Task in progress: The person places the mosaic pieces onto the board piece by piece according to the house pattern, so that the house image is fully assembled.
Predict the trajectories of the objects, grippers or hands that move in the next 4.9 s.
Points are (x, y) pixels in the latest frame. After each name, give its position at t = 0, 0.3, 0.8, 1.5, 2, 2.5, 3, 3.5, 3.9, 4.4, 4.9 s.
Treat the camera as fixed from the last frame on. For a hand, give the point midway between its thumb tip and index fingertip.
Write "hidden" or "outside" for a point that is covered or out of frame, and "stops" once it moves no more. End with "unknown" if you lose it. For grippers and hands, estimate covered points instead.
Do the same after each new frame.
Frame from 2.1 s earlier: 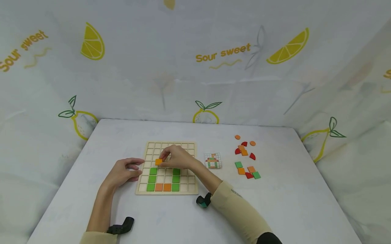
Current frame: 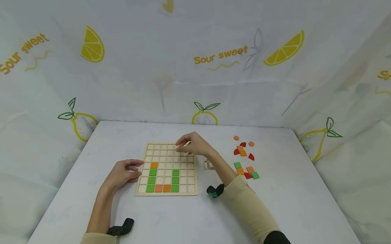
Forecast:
orange square tile: (243, 153) (243, 153) (243, 153) (243, 153) (243, 154) (243, 154) (242, 152) (232, 146) (218, 144) (194, 144) (176, 149)
right hand: (181, 149) (201, 142) (231, 142) (248, 153) (248, 154) (248, 155) (247, 154) (237, 149) (223, 146) (199, 147) (180, 152)

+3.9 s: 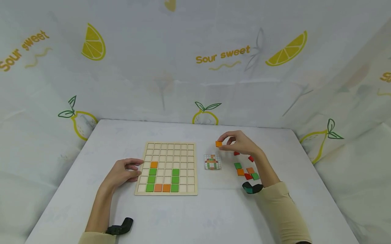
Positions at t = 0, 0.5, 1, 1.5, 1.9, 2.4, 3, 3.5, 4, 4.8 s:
orange square tile: (219, 144) (195, 144) (176, 149) (167, 156) (163, 162) (161, 164) stops
right hand: (224, 147) (199, 147) (181, 152) (171, 159) (167, 164) (167, 164) (167, 164) (172, 158) (195, 148) (234, 144)

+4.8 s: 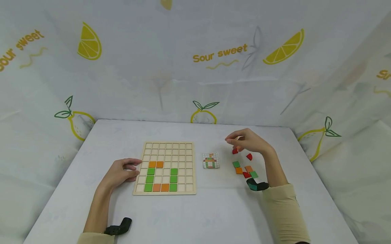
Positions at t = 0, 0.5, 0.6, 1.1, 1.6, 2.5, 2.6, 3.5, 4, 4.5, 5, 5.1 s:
light orange square tile: (249, 169) (249, 169) (249, 169) (249, 169) (249, 169) (249, 169) (249, 169) (249, 168) (241, 159) (220, 151) (197, 150) (192, 150)
right hand: (232, 143) (250, 148) (252, 151) (254, 162) (256, 166) (255, 170) (255, 170) (255, 169) (246, 160) (224, 153) (201, 150) (196, 150)

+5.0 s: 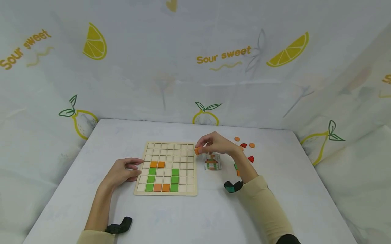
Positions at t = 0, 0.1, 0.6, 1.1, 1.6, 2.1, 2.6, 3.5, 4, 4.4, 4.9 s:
light orange square tile: (199, 150) (194, 151) (178, 154) (170, 159) (169, 165) stops
right hand: (203, 151) (198, 151) (182, 154) (174, 159) (172, 162) (175, 165) (174, 164) (184, 159) (211, 148) (232, 146) (245, 149)

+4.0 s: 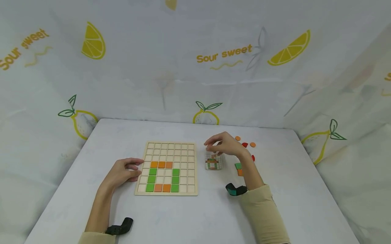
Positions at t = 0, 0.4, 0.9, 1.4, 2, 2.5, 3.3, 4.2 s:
light orange square tile: (241, 148) (241, 148) (241, 148) (241, 148) (241, 148) (241, 148) (239, 146) (216, 143)
right hand: (211, 148) (233, 145) (245, 148) (247, 149) (248, 149) (247, 151) (246, 148) (222, 146)

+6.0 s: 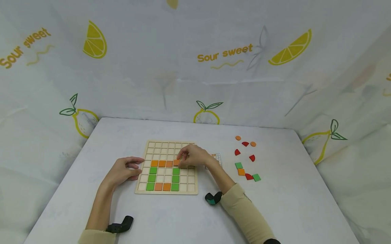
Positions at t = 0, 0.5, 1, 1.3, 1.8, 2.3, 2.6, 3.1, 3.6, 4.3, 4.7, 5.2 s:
right hand: (182, 164) (182, 165) (184, 164) (189, 160) (207, 151) (230, 146) (244, 148) (256, 155) (257, 158) (257, 159) (257, 159) (255, 156)

